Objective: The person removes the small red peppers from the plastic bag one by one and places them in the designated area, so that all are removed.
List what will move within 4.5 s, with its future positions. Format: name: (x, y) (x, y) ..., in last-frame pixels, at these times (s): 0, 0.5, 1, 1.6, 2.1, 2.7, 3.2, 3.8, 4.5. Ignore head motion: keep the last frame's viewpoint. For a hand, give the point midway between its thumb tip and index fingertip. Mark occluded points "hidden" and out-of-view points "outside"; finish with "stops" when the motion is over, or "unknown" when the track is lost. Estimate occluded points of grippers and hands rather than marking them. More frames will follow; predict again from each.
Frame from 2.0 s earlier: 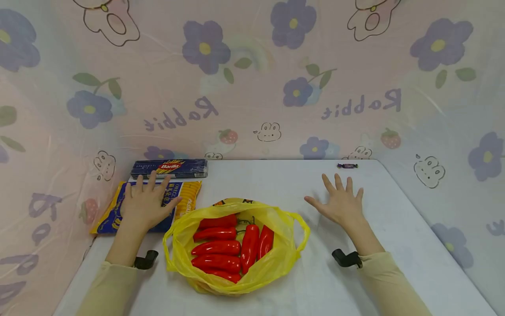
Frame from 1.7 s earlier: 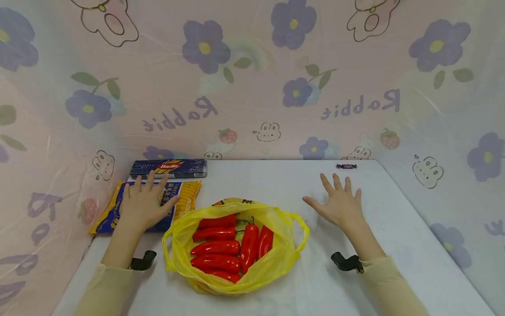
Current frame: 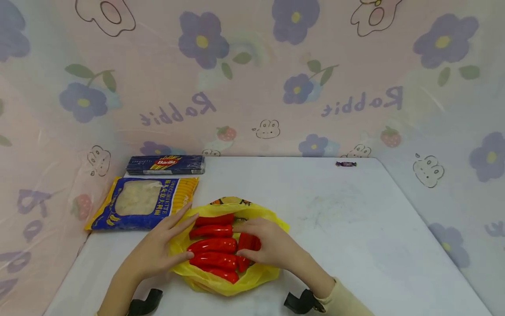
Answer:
small red pepper: (224, 275) (224, 275) (221, 274) (225, 282) (226, 279) (226, 277) (228, 264) (250, 226) (278, 194)
left hand: (199, 235) (198, 247) (200, 241) stops
right hand: (237, 244) (226, 263) (221, 278) (221, 288) (221, 285) (221, 283) (231, 267) (262, 229) (290, 196)

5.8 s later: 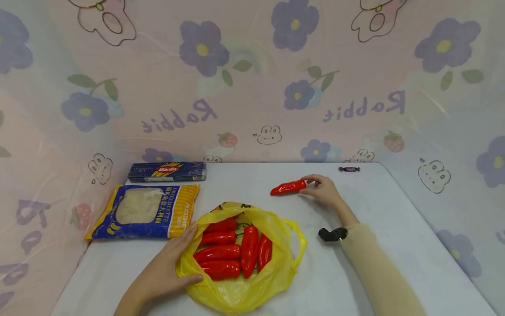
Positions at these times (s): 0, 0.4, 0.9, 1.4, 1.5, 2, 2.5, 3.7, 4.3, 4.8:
small red pepper: (289, 188) (286, 185) (285, 181) (283, 180) (283, 180) (281, 180) (284, 181) (282, 179) (282, 179) (289, 178)
right hand: (303, 186) (299, 184) (293, 177) (293, 175) (293, 175) (287, 174) (290, 175) (289, 177) (287, 178) (296, 178)

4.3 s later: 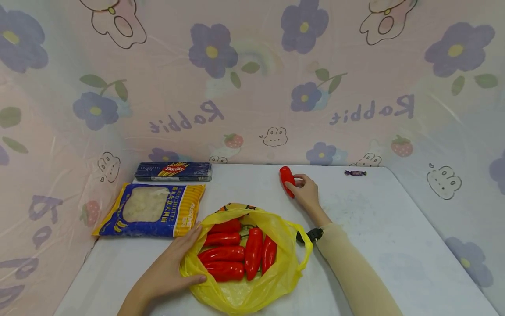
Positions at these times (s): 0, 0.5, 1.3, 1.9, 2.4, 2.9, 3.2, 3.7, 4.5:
right hand: (292, 180) (301, 180) (285, 184) (256, 237) (255, 244) (254, 245) (253, 246) (251, 253) (249, 253)

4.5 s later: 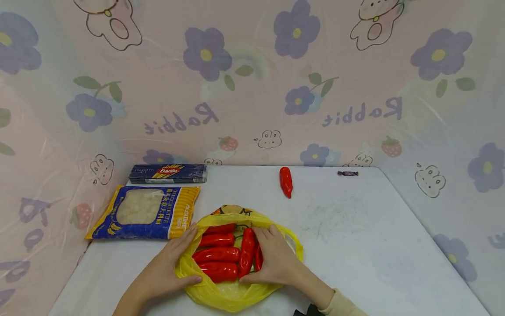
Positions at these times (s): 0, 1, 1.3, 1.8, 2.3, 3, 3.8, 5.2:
small red pepper: (247, 252) (247, 253) (246, 254) (253, 248) (278, 215) (311, 192) (309, 190) (309, 181)
right hand: (244, 253) (245, 254) (245, 255) (251, 247) (279, 216) (313, 194) (311, 192) (316, 185)

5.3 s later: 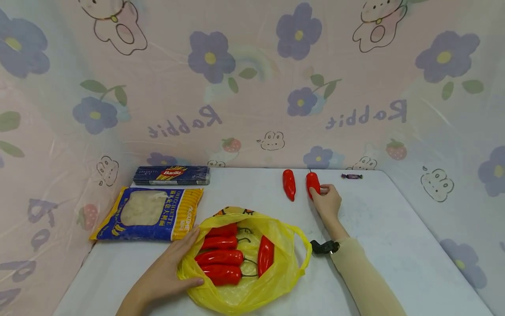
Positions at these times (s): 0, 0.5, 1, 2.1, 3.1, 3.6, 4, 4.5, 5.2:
right hand: (320, 188) (320, 188) (320, 186) (290, 203) (263, 261) (266, 258) (266, 254) (263, 258) (260, 256)

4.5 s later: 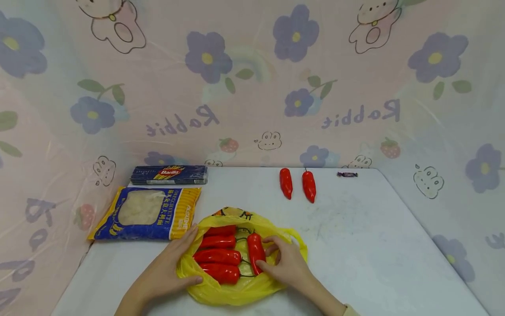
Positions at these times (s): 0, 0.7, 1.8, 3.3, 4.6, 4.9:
small red pepper: (256, 253) (254, 254) (253, 254) (271, 225) (332, 197) (332, 196)
right hand: (261, 256) (258, 254) (257, 257) (276, 223) (340, 196) (340, 195)

